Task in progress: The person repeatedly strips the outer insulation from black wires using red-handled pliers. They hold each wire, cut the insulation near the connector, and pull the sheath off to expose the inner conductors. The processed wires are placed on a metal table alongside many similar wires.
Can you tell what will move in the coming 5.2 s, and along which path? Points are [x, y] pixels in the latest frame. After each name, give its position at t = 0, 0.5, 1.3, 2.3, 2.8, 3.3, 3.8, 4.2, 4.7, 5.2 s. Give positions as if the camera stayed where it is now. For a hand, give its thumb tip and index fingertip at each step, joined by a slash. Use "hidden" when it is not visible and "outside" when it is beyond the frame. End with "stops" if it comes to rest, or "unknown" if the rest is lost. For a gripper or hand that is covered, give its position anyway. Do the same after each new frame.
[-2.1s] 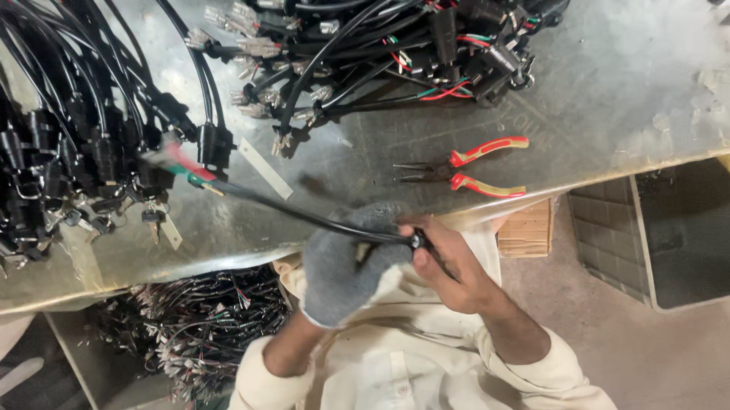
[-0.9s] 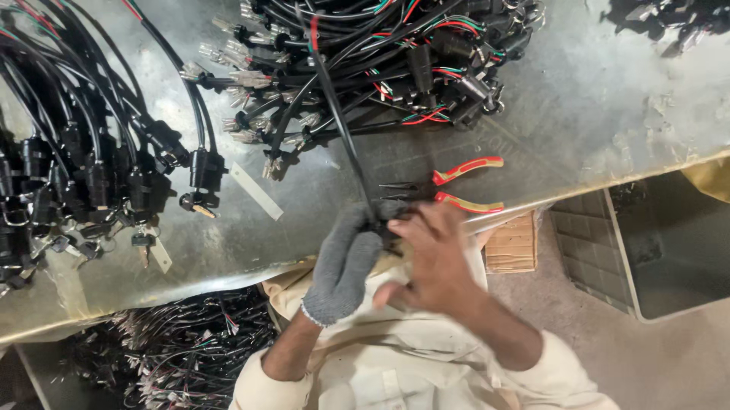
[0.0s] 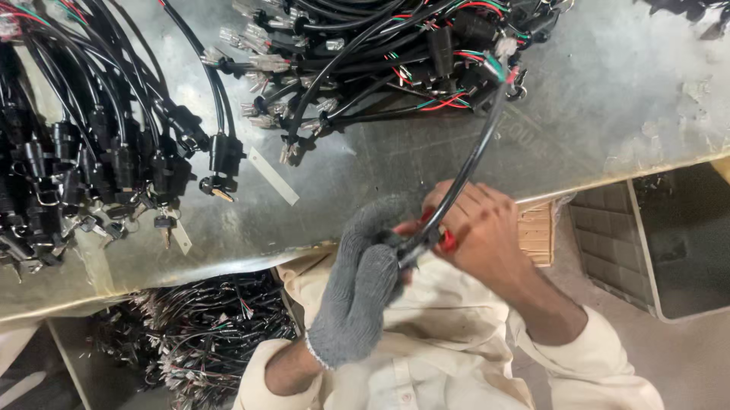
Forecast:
red and yellow needle-nose pliers: [439, 233] [434, 240] [436, 243] [456, 166] stops
black cable with key switch: [465, 171] [436, 169] [444, 165] hidden hidden hidden hidden hidden hidden hidden
black cable with key switch: hidden hidden hidden hidden [448, 129] [428, 237] [388, 260] [471, 319] [506, 303] [317, 240]
left hand: [382, 257]/[386, 212] [415, 266]/[383, 216] [410, 273]/[405, 232] [252, 194]/[186, 158] [451, 251]/[440, 197] [394, 249]/[407, 242] [370, 228]/[361, 220] [458, 318]/[454, 289] [441, 319]/[443, 318] [405, 248]/[394, 230]
right hand: [427, 222]/[431, 208] [424, 244]/[429, 223] [417, 239]/[432, 226] outside [476, 176]/[498, 182] [434, 268]/[426, 271] [395, 276]/[398, 269] [560, 308]/[508, 326] outside/[685, 276] [414, 256]/[415, 228]

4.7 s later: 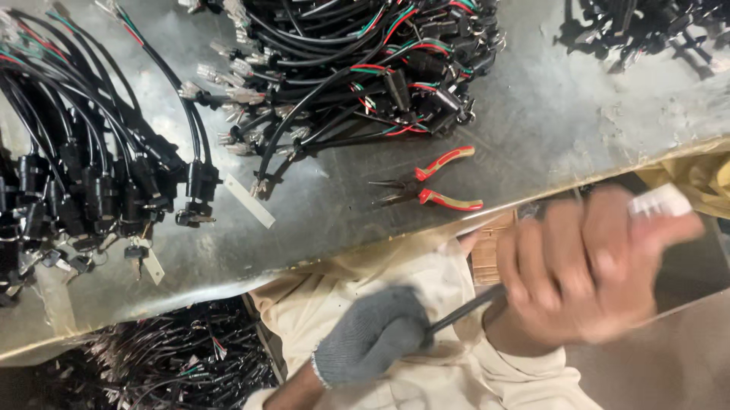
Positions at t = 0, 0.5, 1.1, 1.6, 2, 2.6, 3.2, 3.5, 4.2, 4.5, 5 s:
red and yellow needle-nose pliers: [421, 187] [421, 187] [421, 187] [421, 187] [421, 187] [421, 187] [421, 187] [434, 186] [412, 245] [409, 254] [411, 256]
black cable with key switch: [473, 305] [295, 263] [283, 267] [290, 250] [298, 251] [301, 305] [322, 154] [406, 179] [431, 191] [420, 188] [428, 189]
left hand: [417, 329]/[420, 330] [380, 264]/[368, 247] [395, 278]/[386, 255] [383, 273]/[364, 236] [373, 264]/[358, 236] [397, 314]/[398, 290] [341, 239]/[348, 215] [364, 249]/[367, 233] [363, 270]/[366, 216] [395, 286]/[364, 225] [367, 270]/[367, 243]
right hand: [700, 202]/[611, 262] [389, 275]/[389, 248] [410, 276]/[390, 242] [393, 270]/[388, 242] [387, 271]/[379, 269] [406, 307]/[385, 283] [380, 264]/[401, 209] [418, 211]/[440, 180] [393, 241]/[408, 229] [392, 264]/[390, 240] [400, 260]/[415, 246]

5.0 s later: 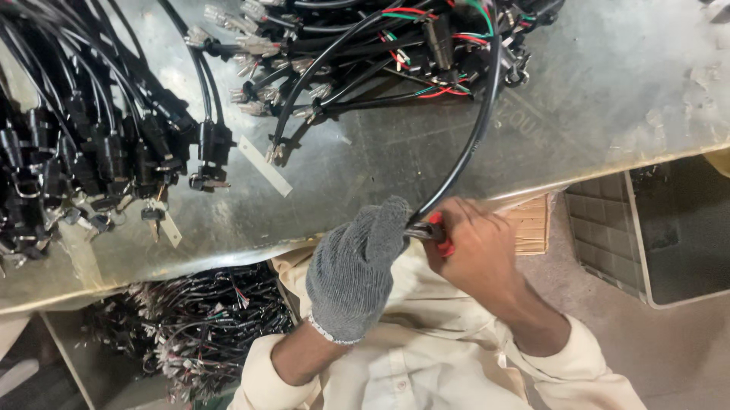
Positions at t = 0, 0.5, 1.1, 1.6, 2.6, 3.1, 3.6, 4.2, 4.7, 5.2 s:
red and yellow needle-nose pliers: [438, 232] [439, 250] [451, 159] [454, 153] stops
black cable with key switch: [464, 159] [470, 221] hidden hidden hidden hidden hidden hidden hidden hidden
black cable with key switch: [327, 49] [327, 49] [327, 49] [332, 41] [368, 295] [394, 229] [521, 332] [317, 221] [299, 233] [329, 194]
left hand: [389, 245]/[391, 217] [416, 292]/[412, 229] [253, 238]/[206, 197] [359, 217]/[348, 180] [375, 227]/[380, 193] [382, 243]/[391, 221] [495, 380]/[503, 358] [395, 233]/[387, 208] [412, 259]/[391, 209] [421, 251]/[403, 217]
right hand: [425, 234]/[443, 221] [412, 244]/[419, 224] [428, 184]/[457, 129] [398, 14]/outside [390, 336]/[354, 333] [409, 248]/[405, 229] outside/[661, 318] [415, 241]/[404, 217] [421, 246]/[415, 215] [427, 242]/[422, 239]

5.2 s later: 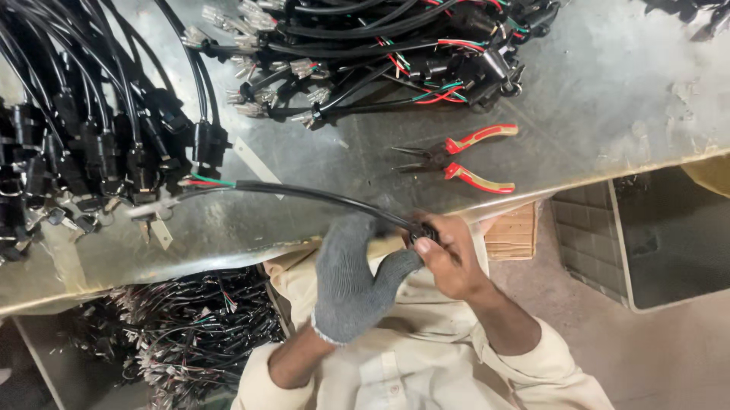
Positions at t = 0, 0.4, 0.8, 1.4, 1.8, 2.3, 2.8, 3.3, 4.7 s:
red and yellow needle-nose pliers: [451, 158] [451, 158] [451, 158] [458, 164] [424, 223] [422, 230] [428, 239] [417, 241] [430, 153]
black cable with key switch: [325, 197] [313, 255] [360, 173] [404, 134] [454, 167] [431, 167] [454, 157] [451, 185] hidden
left hand: [417, 255]/[400, 221] [412, 295]/[418, 278] [403, 250]/[410, 237] [376, 234]/[379, 214] [376, 260]/[383, 211] [403, 274]/[374, 210] [376, 256]/[375, 220] [404, 281]/[393, 227] [448, 213]/[454, 202]
right hand: [422, 246]/[417, 243] [418, 278]/[407, 239] [412, 262]/[395, 236] [440, 189]/[470, 154] [428, 234]/[419, 211] [410, 235]/[406, 212] [417, 238]/[432, 224] [398, 232]/[411, 215] [525, 194]/[503, 186]

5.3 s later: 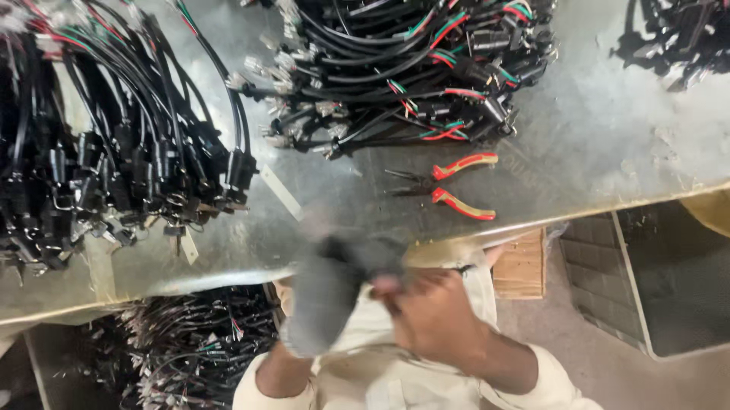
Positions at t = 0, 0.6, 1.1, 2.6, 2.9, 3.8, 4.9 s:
red and yellow needle-nose pliers: [437, 183] [437, 183] [437, 183] [437, 183] [437, 183] [438, 188] [418, 259]
black cable with key switch: [394, 279] [507, 340] [323, 226] [309, 264] [308, 263] [330, 171] [400, 179]
left hand: [362, 254]/[367, 235] [484, 384]/[492, 373] [378, 248]/[376, 234] [404, 266]/[395, 238] [407, 296]/[412, 265] [360, 249]/[368, 235] [406, 289]/[378, 236]
right hand: [385, 302]/[389, 295] [723, 326]/[635, 364] [394, 262]/[387, 239] [411, 275]/[402, 274] [406, 288]/[401, 284] [423, 217]/[449, 176] [412, 270]/[413, 242]

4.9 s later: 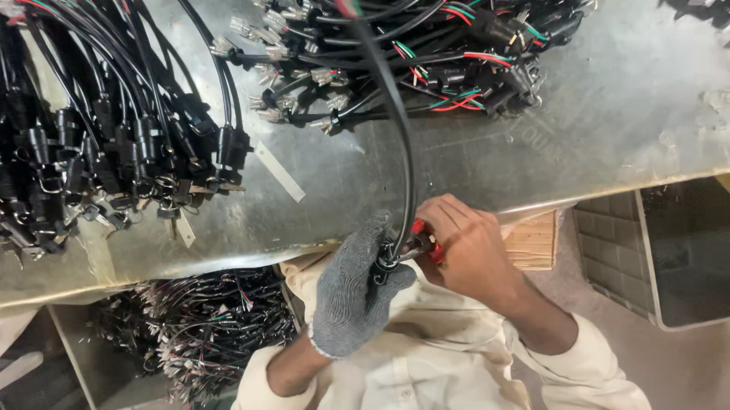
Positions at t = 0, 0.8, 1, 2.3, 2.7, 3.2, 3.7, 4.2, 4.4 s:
red and yellow needle-nose pliers: [425, 241] [431, 255] [431, 252] [427, 182] stops
black cable with key switch: [407, 154] [444, 162] [468, 198] hidden hidden hidden hidden hidden hidden
black cable with key switch: hidden hidden hidden hidden [509, 195] [401, 276] [456, 241] [499, 306] [412, 218]
left hand: [412, 273]/[382, 217] [404, 270]/[385, 216] [413, 312]/[417, 240] [386, 234]/[370, 193] [424, 250]/[427, 235] [374, 228]/[395, 230] [441, 269]/[459, 256] [451, 318]/[454, 302] [392, 265]/[415, 275]
right hand: [419, 251]/[420, 223] [411, 256]/[429, 236] [405, 247]/[417, 233] unknown

